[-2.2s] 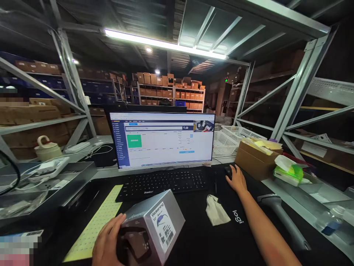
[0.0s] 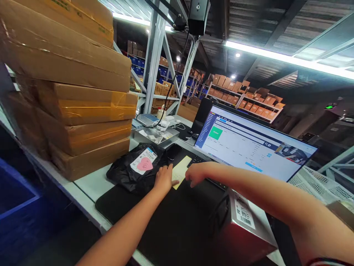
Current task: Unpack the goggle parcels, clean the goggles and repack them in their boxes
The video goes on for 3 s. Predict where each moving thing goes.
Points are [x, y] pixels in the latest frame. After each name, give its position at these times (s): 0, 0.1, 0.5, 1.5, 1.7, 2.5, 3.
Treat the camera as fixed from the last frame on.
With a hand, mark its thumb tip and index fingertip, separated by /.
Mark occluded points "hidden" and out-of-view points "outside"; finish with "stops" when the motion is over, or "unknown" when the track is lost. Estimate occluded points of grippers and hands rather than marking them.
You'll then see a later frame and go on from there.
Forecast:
left hand: [177, 176]/[173, 167] [176, 172]/[173, 166] [173, 170]/[170, 166] [175, 180]/[175, 174] [176, 179]/[175, 174] [175, 181]/[174, 177] [175, 180]/[173, 178]
right hand: [194, 187]/[187, 182] [194, 183]/[187, 179] [175, 193]/[177, 180] [175, 186]/[176, 182] [175, 185]/[178, 182] [174, 186]/[175, 185] [177, 186]/[176, 185]

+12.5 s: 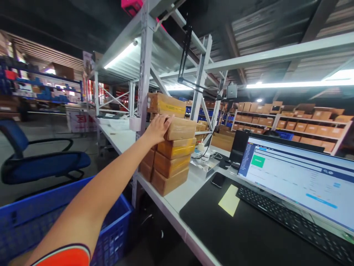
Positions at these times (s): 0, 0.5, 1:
plain brown cardboard parcel: [177, 129] [213, 142] [189, 153]
left hand: [164, 136]/[172, 116] [201, 161]/[200, 145] [181, 166]/[184, 140]

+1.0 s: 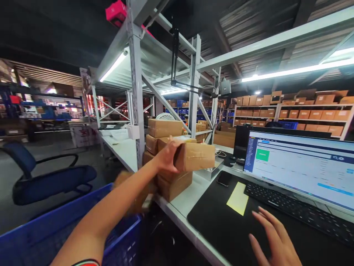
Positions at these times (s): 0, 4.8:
cardboard parcel with yellow printed tape: [133, 194] [270, 209]
left hand: [181, 170]/[181, 143] [278, 208]/[259, 193]

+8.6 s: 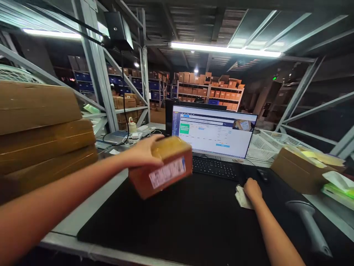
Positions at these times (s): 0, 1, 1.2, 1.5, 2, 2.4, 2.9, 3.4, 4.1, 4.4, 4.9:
cardboard parcel with yellow printed tape: [161, 167] [175, 196] [173, 197] [169, 197] [164, 195] [171, 195] [178, 197] [177, 198] [178, 197] [176, 197] [179, 198]
black utility knife: hidden [200, 168] [184, 178] [174, 182] [166, 186] [192, 200] [256, 223] [211, 200] [164, 190] [196, 201] [236, 205]
left hand: [161, 163]/[164, 139] [173, 208]/[173, 199] [173, 207]/[173, 200] [168, 206]/[173, 201] [168, 210]/[171, 202] [173, 209]/[172, 201] [175, 186]/[179, 176] [172, 183]/[175, 170] [153, 184]/[149, 173] [154, 182]/[151, 171] [182, 187]/[183, 176]
right hand: [242, 183]/[245, 182] [206, 178]/[203, 182] [194, 184]/[187, 180] [182, 184]/[177, 181] [183, 199]/[172, 187] [218, 228]/[199, 203] [270, 245]/[254, 216] [230, 217]/[215, 199] [172, 210]/[166, 190] [211, 232]/[199, 203] [260, 231]/[245, 208]

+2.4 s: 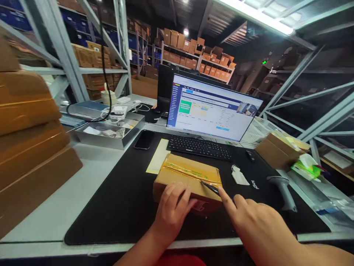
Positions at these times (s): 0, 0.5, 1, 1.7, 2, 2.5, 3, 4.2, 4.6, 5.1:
cardboard parcel with yellow printed tape: [188, 183] [195, 184] [192, 185] [190, 183] [188, 183] [192, 184] [188, 181] [198, 182] [198, 182] [197, 186]
black utility knife: [211, 188] [271, 204] [231, 186] [180, 179] [214, 188] [250, 188] [229, 196] [215, 163] stops
left hand: [192, 197]/[192, 190] [191, 174]/[191, 163] [185, 170]/[186, 155] [163, 172]/[152, 158] [163, 170]/[154, 155] [196, 174]/[192, 162] [195, 167]/[187, 160] [214, 188]/[203, 178] [211, 192]/[203, 190] [228, 200]/[206, 190]
right hand: [244, 213]/[220, 190] [285, 221]/[270, 197] [251, 202]/[236, 186] [193, 200]/[182, 180] [233, 215]/[219, 190] [272, 209]/[259, 191] [237, 192]/[230, 184] [212, 164]/[207, 162] [210, 173]/[204, 168] [212, 173]/[206, 169]

